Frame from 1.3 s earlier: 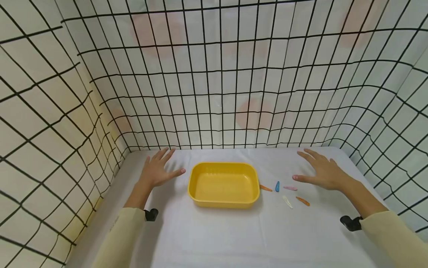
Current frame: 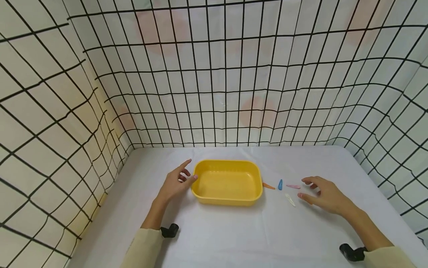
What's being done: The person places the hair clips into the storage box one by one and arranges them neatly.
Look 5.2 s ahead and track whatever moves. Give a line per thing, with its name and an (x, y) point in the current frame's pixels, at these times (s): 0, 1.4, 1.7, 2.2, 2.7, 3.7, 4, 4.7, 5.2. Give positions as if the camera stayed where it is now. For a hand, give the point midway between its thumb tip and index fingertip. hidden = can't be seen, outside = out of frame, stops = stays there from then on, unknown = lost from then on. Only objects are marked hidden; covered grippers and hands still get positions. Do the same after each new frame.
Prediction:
orange hair clip: hidden (304, 198) (303, 197) (301, 190) (296, 184) (265, 171) (250, 173) (222, 178) (208, 182)
right hand: (302, 187) (307, 199) (306, 199) (304, 193) (299, 186) (268, 172) (254, 171) (225, 176) (211, 180)

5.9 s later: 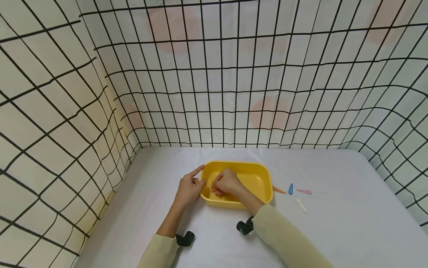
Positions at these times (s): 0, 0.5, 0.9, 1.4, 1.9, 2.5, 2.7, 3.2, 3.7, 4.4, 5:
right hand: (217, 186) (217, 186) (218, 184) (224, 182) (235, 179) (261, 174) (272, 172) (292, 174) (302, 182) (305, 189) (306, 191)

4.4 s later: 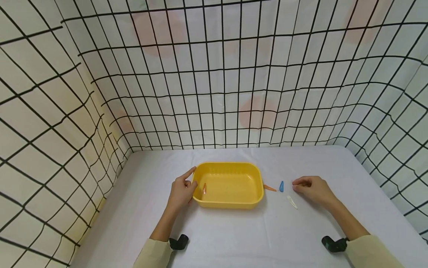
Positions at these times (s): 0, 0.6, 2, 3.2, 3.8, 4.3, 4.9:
pink hair clip: (294, 187) (293, 184) (296, 180) (289, 178) (280, 176) (269, 176) (253, 175)
right hand: (295, 185) (296, 188) (299, 183) (291, 176) (282, 174) (272, 174) (257, 173)

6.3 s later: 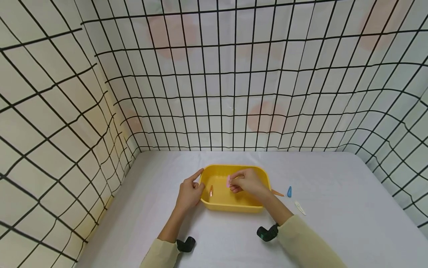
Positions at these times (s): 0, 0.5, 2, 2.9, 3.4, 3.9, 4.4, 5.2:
pink hair clip: (229, 182) (221, 187) (217, 192) stops
right hand: (232, 180) (224, 185) (221, 190) (233, 185) (248, 178) (270, 177) (286, 181) (294, 189)

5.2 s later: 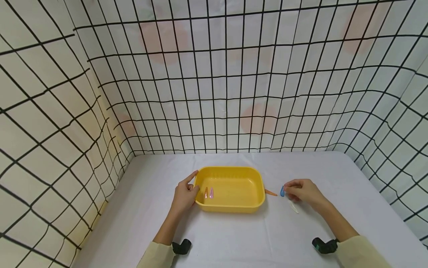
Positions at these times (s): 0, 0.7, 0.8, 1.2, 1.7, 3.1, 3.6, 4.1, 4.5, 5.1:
blue hair clip: (283, 191) (283, 189) (283, 189) (283, 188) (284, 188) (273, 178) (263, 178) (251, 178) (242, 179) (227, 183)
right hand: (286, 188) (284, 192) (285, 192) (286, 190) (287, 188) (276, 178) (266, 176) (255, 178) (245, 179) (231, 183)

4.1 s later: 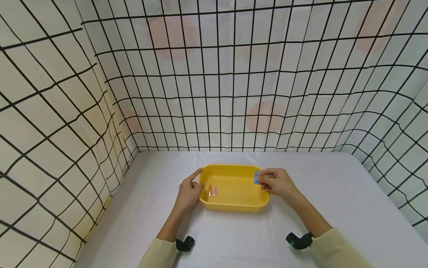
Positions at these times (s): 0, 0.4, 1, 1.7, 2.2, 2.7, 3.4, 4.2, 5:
blue hair clip: (257, 178) (247, 179) (232, 182) (223, 187) (222, 190) stops
right hand: (260, 177) (250, 178) (235, 181) (226, 187) (226, 190) (225, 191) (228, 185) (244, 176) (271, 177)

